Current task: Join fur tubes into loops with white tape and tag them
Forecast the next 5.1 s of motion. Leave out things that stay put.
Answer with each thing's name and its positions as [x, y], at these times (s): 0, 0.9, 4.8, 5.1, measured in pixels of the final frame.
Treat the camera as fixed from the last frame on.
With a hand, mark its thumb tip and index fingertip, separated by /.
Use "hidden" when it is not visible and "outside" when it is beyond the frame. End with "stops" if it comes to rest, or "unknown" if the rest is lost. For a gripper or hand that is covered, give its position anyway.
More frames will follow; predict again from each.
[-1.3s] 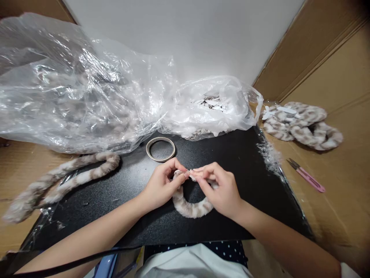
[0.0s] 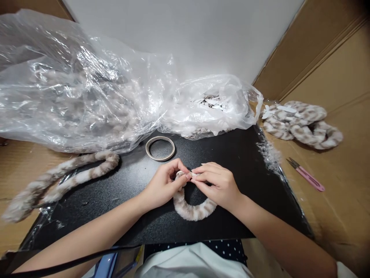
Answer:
spotted fur loop with white tag: [195, 199] [198, 189] hidden hidden
left hand: [192, 175]/[187, 177] [183, 161]/[179, 157] unknown
right hand: [195, 178]/[193, 183] [198, 174]/[206, 167] [166, 214]/[159, 182] [224, 171]/[223, 150]

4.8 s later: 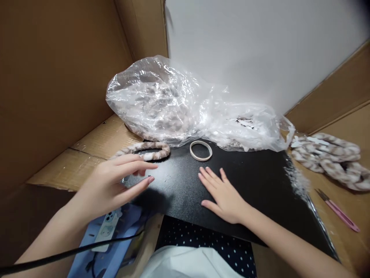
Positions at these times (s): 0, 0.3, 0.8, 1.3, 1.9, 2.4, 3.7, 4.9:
white tape roll: [201, 151] [201, 151] [201, 151] [192, 149] [189, 151] [190, 153] [190, 152] [188, 154]
right hand: [201, 202]/[197, 175] [251, 183]/[251, 164] [223, 192]/[227, 168] [202, 155]/[203, 142] [262, 175]/[267, 162] [235, 174]/[236, 157] [263, 187]/[261, 165] unknown

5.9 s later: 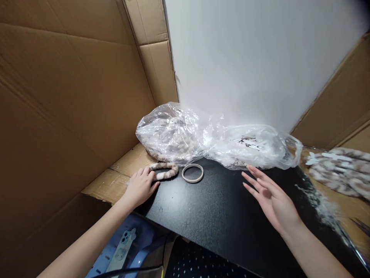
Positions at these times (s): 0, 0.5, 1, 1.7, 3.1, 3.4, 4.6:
long spotted fur tube: [157, 172] [184, 172] [211, 188] [259, 212] [225, 183] [227, 186] [224, 182]
left hand: [157, 181]/[153, 178] [195, 163]/[194, 175] [242, 190]/[240, 201] [252, 265]/[237, 274] [230, 170]/[227, 179] [233, 179]/[229, 187] [226, 174]/[221, 182]
right hand: [257, 176]/[251, 168] [221, 180]/[215, 166] [241, 174]/[235, 193] [246, 167]/[242, 173] [240, 168]/[235, 163] [233, 175]/[231, 175] [236, 180]/[237, 172]

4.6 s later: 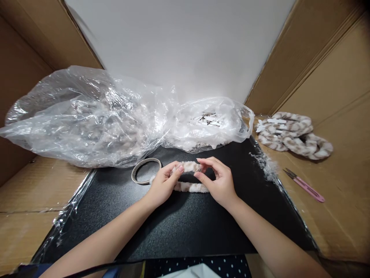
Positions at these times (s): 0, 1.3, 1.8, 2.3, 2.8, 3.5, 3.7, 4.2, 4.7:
left hand: [185, 167]/[182, 176] [184, 165]/[179, 176] [185, 167]/[180, 176] [183, 165]/[175, 175] [183, 165]/[174, 177] [184, 166]/[176, 177] [184, 165]/[176, 176] [186, 169]/[186, 179] [191, 175]/[190, 183]
right hand: [196, 172]/[195, 163] [206, 160]/[204, 163] [202, 163]/[200, 167] [214, 153]/[212, 154] [270, 155]/[265, 153] [280, 146]/[278, 145] [246, 154]/[247, 142] [184, 172]/[186, 170] [188, 174]/[180, 171]

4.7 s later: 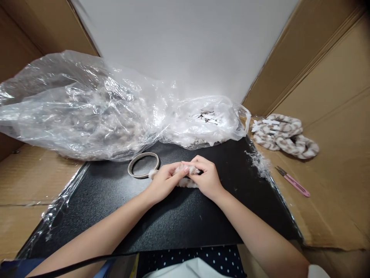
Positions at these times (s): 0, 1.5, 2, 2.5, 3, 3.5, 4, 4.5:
long spotted fur tube: [184, 177] [183, 177] [182, 176] [181, 176] [182, 175] [184, 174] [192, 172] [188, 179]
left hand: [189, 169]/[188, 178] [185, 164]/[185, 175] [184, 162]/[183, 175] [184, 162]/[180, 175] [184, 167]/[180, 175] [186, 171]/[185, 181] [187, 174]/[179, 186] [192, 168]/[190, 176]
right hand: [186, 169]/[179, 166] [185, 171]/[179, 171] [183, 170]/[181, 170] [183, 170]/[180, 175] [185, 170]/[184, 175] [190, 174]/[190, 177] [208, 158]/[210, 163] [193, 165]/[195, 167]

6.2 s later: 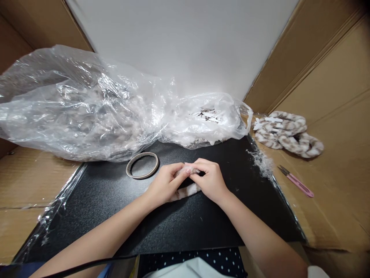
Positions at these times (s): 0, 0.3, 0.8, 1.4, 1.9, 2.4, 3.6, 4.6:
long spotted fur tube: [183, 188] [179, 192] [179, 192] [176, 195] [174, 198] [174, 196] [173, 201] [171, 203]
left hand: [191, 170]/[188, 180] [189, 166]/[188, 175] [188, 166]/[188, 178] [187, 165]/[186, 177] [188, 164]/[192, 170] [187, 177]/[175, 192] [191, 166]/[191, 174] [188, 163]/[180, 171]
right hand: [188, 170]/[181, 169] [186, 173]/[186, 157] [186, 170]/[187, 172] [185, 170]/[181, 169] [187, 166]/[187, 171] [195, 159]/[199, 169] [187, 167]/[188, 168] [198, 157]/[194, 159]

